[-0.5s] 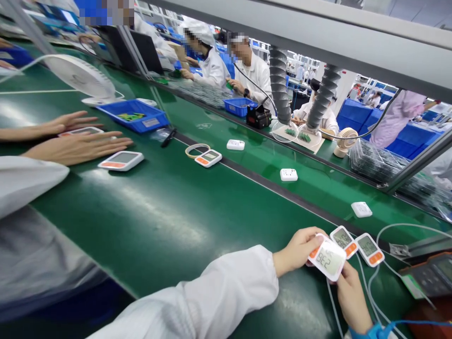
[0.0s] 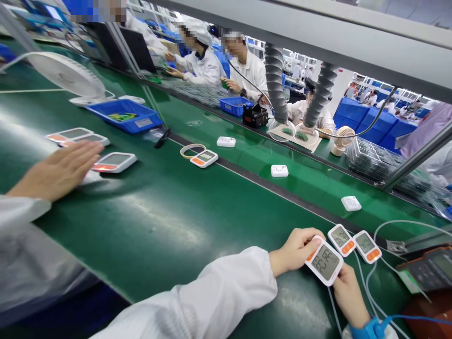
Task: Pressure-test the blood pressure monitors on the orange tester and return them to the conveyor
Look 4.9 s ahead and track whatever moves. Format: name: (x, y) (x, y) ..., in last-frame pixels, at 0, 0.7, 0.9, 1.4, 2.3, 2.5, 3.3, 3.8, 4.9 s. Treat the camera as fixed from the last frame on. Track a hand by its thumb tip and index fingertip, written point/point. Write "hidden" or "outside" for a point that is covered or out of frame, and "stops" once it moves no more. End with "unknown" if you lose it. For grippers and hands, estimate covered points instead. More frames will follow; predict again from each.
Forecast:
white and orange blood pressure monitor: (325, 262) (325, 259) (322, 239) (304, 205) (312, 213) stops
white and orange blood pressure monitor: hidden hidden (314, 251) (314, 251) (320, 256) (330, 244) (311, 212) (294, 202) (294, 206)
white and orange blood pressure monitor: (341, 239) (341, 239) (341, 239) (341, 239) (341, 239) (341, 239) (341, 239) (342, 239) (326, 244)
left hand: (323, 240)/(324, 246) (320, 235)/(323, 243) (315, 220)/(316, 224) (308, 210)/(306, 206) (321, 243)/(322, 229) (329, 252)/(328, 235) (307, 218)/(312, 212) (290, 201)/(290, 198) (331, 254)/(330, 240)
right hand: (321, 267)/(317, 263) (324, 269)/(321, 274) (319, 271)/(316, 277) (322, 258)/(326, 245) (322, 257)/(323, 244) (332, 253)/(326, 243) (317, 268)/(315, 273) (337, 249)/(352, 234) (335, 252)/(334, 239)

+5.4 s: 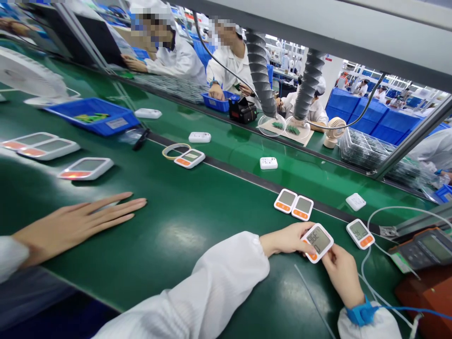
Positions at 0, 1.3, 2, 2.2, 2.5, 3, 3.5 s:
white and orange blood pressure monitor: (317, 242) (273, 192) stops
white and orange blood pressure monitor: (360, 234) (358, 232) (327, 240) (322, 246) (321, 244) (316, 231) (250, 175)
left hand: (317, 253)/(324, 237) (274, 189)/(270, 183) (325, 237)/(327, 237) (319, 228)/(324, 235) (329, 255)/(326, 240) (320, 247)/(319, 213) (247, 169)/(251, 164)
right hand: (321, 250)/(323, 261) (351, 235)/(368, 225) (338, 247)/(334, 230) (331, 246)/(323, 237) (327, 250)/(322, 257) (332, 240)/(333, 235) (323, 246)/(323, 244)

